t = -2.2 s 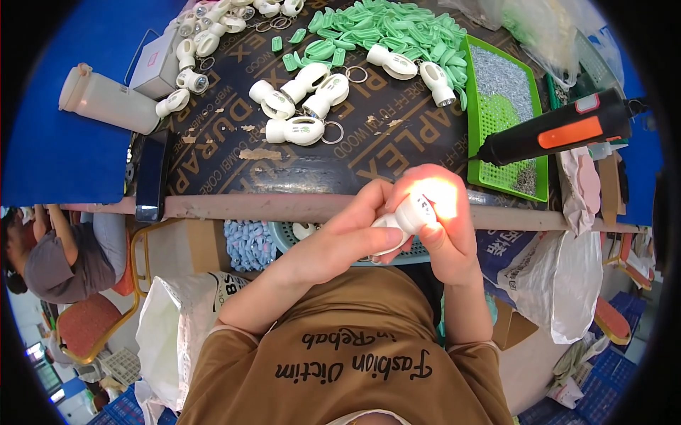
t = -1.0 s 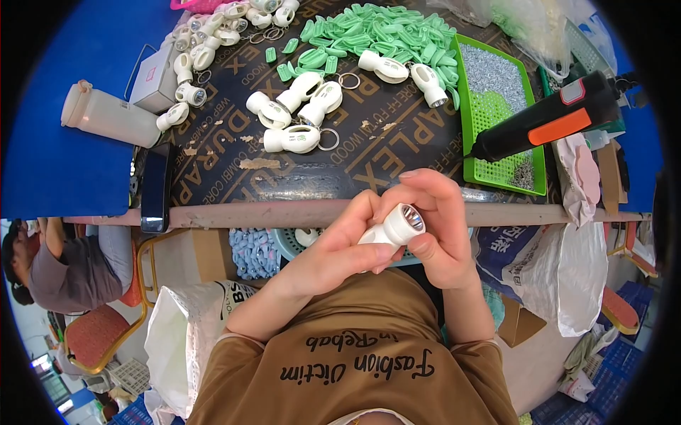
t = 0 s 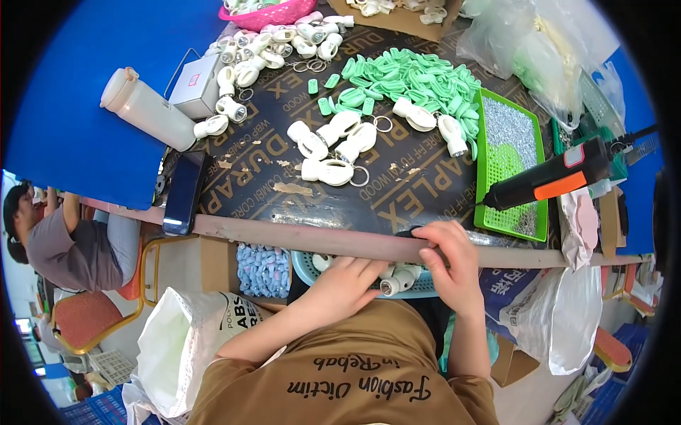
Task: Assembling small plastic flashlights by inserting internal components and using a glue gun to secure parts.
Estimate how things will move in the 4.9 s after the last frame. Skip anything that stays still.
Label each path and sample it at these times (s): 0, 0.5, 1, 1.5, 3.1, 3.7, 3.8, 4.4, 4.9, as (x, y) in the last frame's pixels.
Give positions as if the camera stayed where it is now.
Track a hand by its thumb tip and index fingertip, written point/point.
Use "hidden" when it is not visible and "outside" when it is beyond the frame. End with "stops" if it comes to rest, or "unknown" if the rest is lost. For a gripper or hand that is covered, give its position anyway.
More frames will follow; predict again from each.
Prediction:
white keychain flashlight: (452, 135) (454, 144) (376, 135) (308, 200) (390, 234) (398, 231) (404, 231) stops
black and orange electric screwdriver: (548, 178) (548, 178) (548, 178) (548, 178) (548, 178) (548, 178) (548, 178) (548, 177) (594, 220)
left hand: (378, 291)/(386, 262) (443, 136)/(456, 135) (384, 145)/(379, 118) (308, 221)/(297, 183) (394, 247)/(403, 217) (399, 244)/(395, 224) (402, 243)/(397, 227) (394, 249)/(394, 232) (395, 249)/(392, 234)
right hand: (419, 252)/(418, 233) (415, 244)/(414, 237) (416, 242)/(415, 237) (386, 114)/(372, 107) (406, 249)/(390, 232) (465, 225)/(473, 208) (537, 223)/(555, 220) (534, 204)/(539, 148) (596, 219)/(614, 173)

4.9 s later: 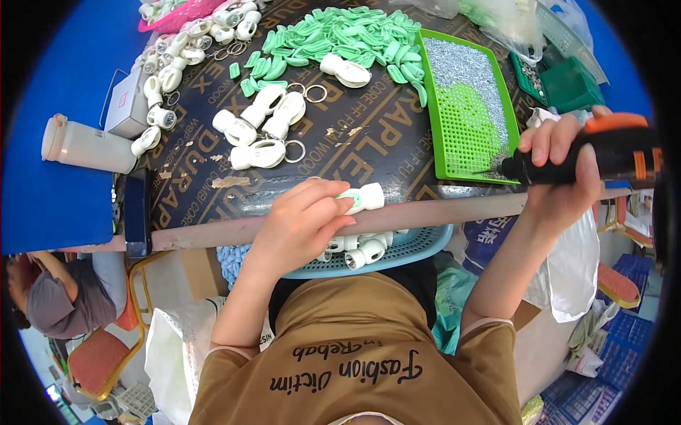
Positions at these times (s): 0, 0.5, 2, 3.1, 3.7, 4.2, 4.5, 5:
white keychain flashlight: (356, 200) (357, 199) (359, 199) (361, 198) (363, 198) (363, 200) (363, 218) (386, 226)
black and orange electric screwdriver: (585, 157) (558, 124) (487, 169) (454, 173) (441, 175) (515, 118) (518, 112) (518, 112)
green battery cover: (350, 200) (349, 199) (357, 199) (359, 197) (361, 197) (361, 200) (353, 220) (377, 232)
left hand: (354, 220)/(347, 205) (352, 220)/(343, 205) (355, 220)/(352, 205) (358, 219)/(354, 205) (353, 216)/(358, 203) (358, 220)/(354, 207) (365, 240)/(348, 205) (385, 248)/(381, 202)
right hand: (588, 155)/(600, 100) (527, 93)/(534, 85) (599, 294)/(494, 86) (574, 316)/(413, 98) (573, 301)/(426, 99) (573, 142)/(510, 59) (430, 225)/(427, 170) (399, 227)/(394, 201)

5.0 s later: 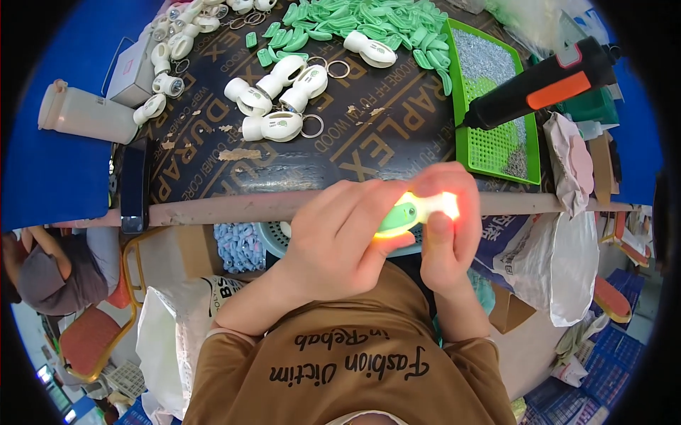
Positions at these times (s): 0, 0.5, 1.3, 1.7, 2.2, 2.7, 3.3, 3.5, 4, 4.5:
white keychain flashlight: (409, 212) (390, 208) (397, 224) (396, 224) (370, 222) (377, 235) stops
white keychain flashlight: (304, 87) (304, 87) (304, 87) (304, 87) (304, 87) (301, 93) (362, 161) (367, 166) (383, 184) (383, 183)
black and orange electric screwdriver: (537, 88) (537, 88) (537, 88) (537, 88) (537, 88) (537, 88) (537, 88) (537, 88) (551, 115) (601, 170)
left hand: (401, 236)/(403, 187) (359, 178)/(393, 213) (393, 236)/(409, 211) (390, 241)/(408, 211) (361, 227)/(394, 207) (360, 247)/(366, 222) (371, 199)/(340, 141) (362, 188)/(357, 153) (377, 202)/(379, 170) (379, 204)/(378, 171)
right hand: (421, 215)/(416, 187) (423, 207)/(389, 180) (431, 247)/(406, 147) (430, 250)/(403, 150) (411, 211)/(402, 136) (334, 98)/(308, 77) (372, 151)/(377, 125) (388, 170)/(404, 137) (538, 149)/(537, 80) (607, 167)/(616, 119)

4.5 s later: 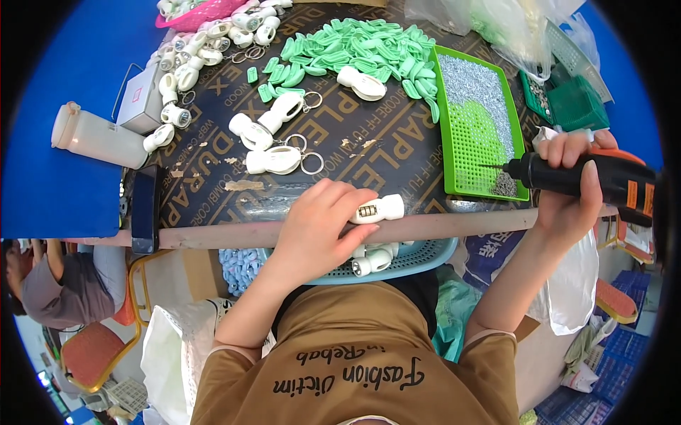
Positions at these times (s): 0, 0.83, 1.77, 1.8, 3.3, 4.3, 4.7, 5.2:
black and orange electric screwdriver: (580, 178) (575, 210) (514, 100) (514, 100) (514, 100) (567, 163) (558, 162) (554, 162)
green battery cover: hidden hidden (392, 214) (388, 217) (370, 215) stops
left hand: (373, 229)/(371, 198) (383, 182)/(392, 157) (365, 215)/(372, 200) (362, 227)/(370, 212) (370, 232)/(370, 199) (365, 228)/(367, 213) stops
right hand: (588, 174)/(596, 124) (612, 279)/(590, 158) (401, 236)/(407, 217) (392, 233)/(398, 216) (555, 189)/(578, 177) (596, 184)/(560, 120) (570, 150)/(546, 121) (568, 152)/(541, 118)

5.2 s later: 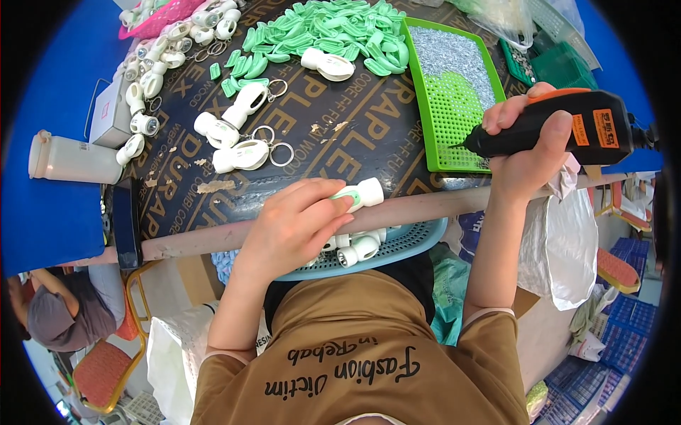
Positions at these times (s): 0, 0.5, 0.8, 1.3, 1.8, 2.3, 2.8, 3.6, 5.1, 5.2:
white keychain flashlight: (358, 195) (363, 193) (363, 192) (366, 193) (365, 193) (370, 193) (369, 193) (385, 229) (362, 241) (360, 246)
black and orange electric screwdriver: (549, 131) (538, 160) (474, 161) (436, 168) (450, 171) (431, 169) (501, 127) (511, 101) stops
green battery cover: (349, 198) (353, 194) (352, 193) (355, 195) (354, 193) (358, 197) (358, 196) (368, 235) hidden hidden
left hand: (349, 217)/(347, 204) (351, 216)/(352, 200) (351, 218)/(351, 201) (354, 218)/(351, 204) (352, 215)/(350, 204) (353, 219)/(355, 205) (355, 215)/(353, 204) (378, 253)/(378, 205) (353, 257)/(376, 226) (349, 269)/(376, 224)
right hand: (564, 119)/(529, 84) (653, 242)/(570, 75) (620, 281)/(475, 69) (602, 327)/(422, 74) (594, 313)/(428, 119) (586, 304)/(411, 116) (616, 205)/(499, 53) (400, 234)/(386, 208) (389, 255)/(355, 192) (384, 262)/(360, 182)

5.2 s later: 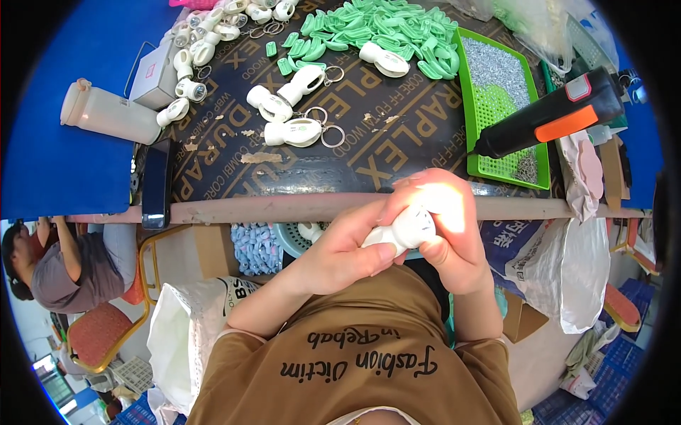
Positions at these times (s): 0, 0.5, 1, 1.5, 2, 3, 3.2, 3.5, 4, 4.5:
white keychain flashlight: (400, 233) (389, 236) (381, 233) (363, 239) (367, 235) stops
white keychain flashlight: (301, 84) (301, 84) (301, 84) (301, 84) (326, 73) (388, 178) (395, 187) (398, 189) (395, 184) (390, 187)
green battery cover: hidden hidden hidden hidden hidden hidden hidden hidden (426, 160) (394, 177)
left hand: (390, 251)/(418, 215) (382, 253)/(407, 223) (374, 248)/(403, 220) (364, 252)/(366, 223) (364, 249)/(369, 221) (381, 194)/(388, 161) (384, 209)/(392, 174) (385, 213)/(395, 176) (384, 205)/(389, 171) (381, 202)/(387, 171)

